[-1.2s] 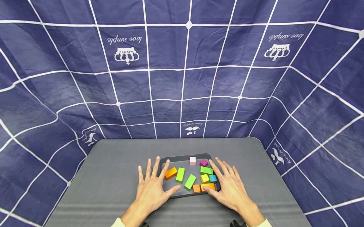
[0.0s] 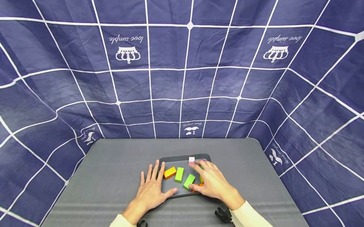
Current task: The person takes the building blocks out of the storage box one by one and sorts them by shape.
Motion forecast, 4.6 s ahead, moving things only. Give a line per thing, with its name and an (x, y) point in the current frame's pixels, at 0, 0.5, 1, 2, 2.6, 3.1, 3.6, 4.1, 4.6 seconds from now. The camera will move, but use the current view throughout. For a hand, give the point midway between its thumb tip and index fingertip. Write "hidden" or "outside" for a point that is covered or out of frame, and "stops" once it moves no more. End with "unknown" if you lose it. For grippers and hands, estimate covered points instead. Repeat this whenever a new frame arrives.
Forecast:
green rectangular block: (179, 175) (179, 175) (179, 175) (184, 171) (199, 161) (215, 159) (219, 161) stops
right hand: (187, 178) (177, 176) (175, 178) (180, 174) (196, 163) (213, 161) (217, 162) (218, 164) (216, 160)

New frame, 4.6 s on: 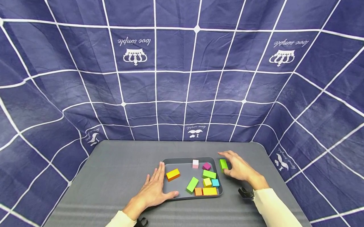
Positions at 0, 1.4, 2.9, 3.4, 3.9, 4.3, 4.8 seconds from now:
green rectangular block: (209, 174) (204, 173) (206, 173) (205, 171) (207, 168) (211, 164) (220, 162)
right hand: (220, 163) (202, 176) (202, 176) (201, 174) (204, 170) (209, 166) (217, 163)

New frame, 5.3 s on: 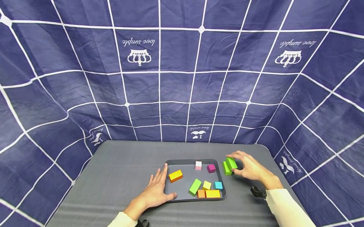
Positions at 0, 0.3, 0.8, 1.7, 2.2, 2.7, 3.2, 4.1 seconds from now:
right hand: (229, 165) (233, 166) (233, 169) (232, 169) (231, 166) (220, 167) (206, 176) (191, 189)

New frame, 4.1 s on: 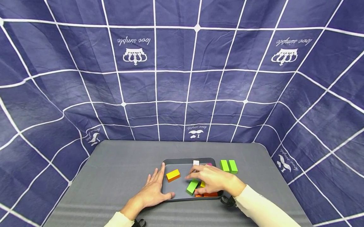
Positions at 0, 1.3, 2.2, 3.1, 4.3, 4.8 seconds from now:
green rectangular block: (192, 186) (191, 186) (192, 182) (198, 175) (211, 168) (217, 165)
right hand: (188, 189) (186, 193) (188, 186) (196, 178) (210, 169) (216, 166)

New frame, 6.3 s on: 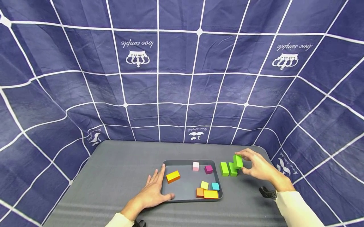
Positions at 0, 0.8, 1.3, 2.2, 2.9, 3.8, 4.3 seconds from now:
right hand: (239, 163) (243, 167) (240, 171) (238, 167) (226, 164) (212, 175) (207, 189)

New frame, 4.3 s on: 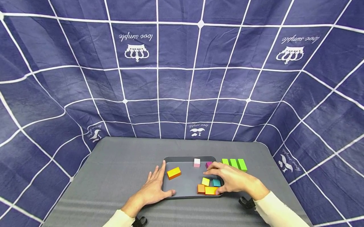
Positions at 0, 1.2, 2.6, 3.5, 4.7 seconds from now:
orange rectangular block: (212, 190) (203, 182) (202, 185) (204, 178) (221, 169)
right hand: (208, 186) (200, 185) (200, 188) (201, 181) (219, 171)

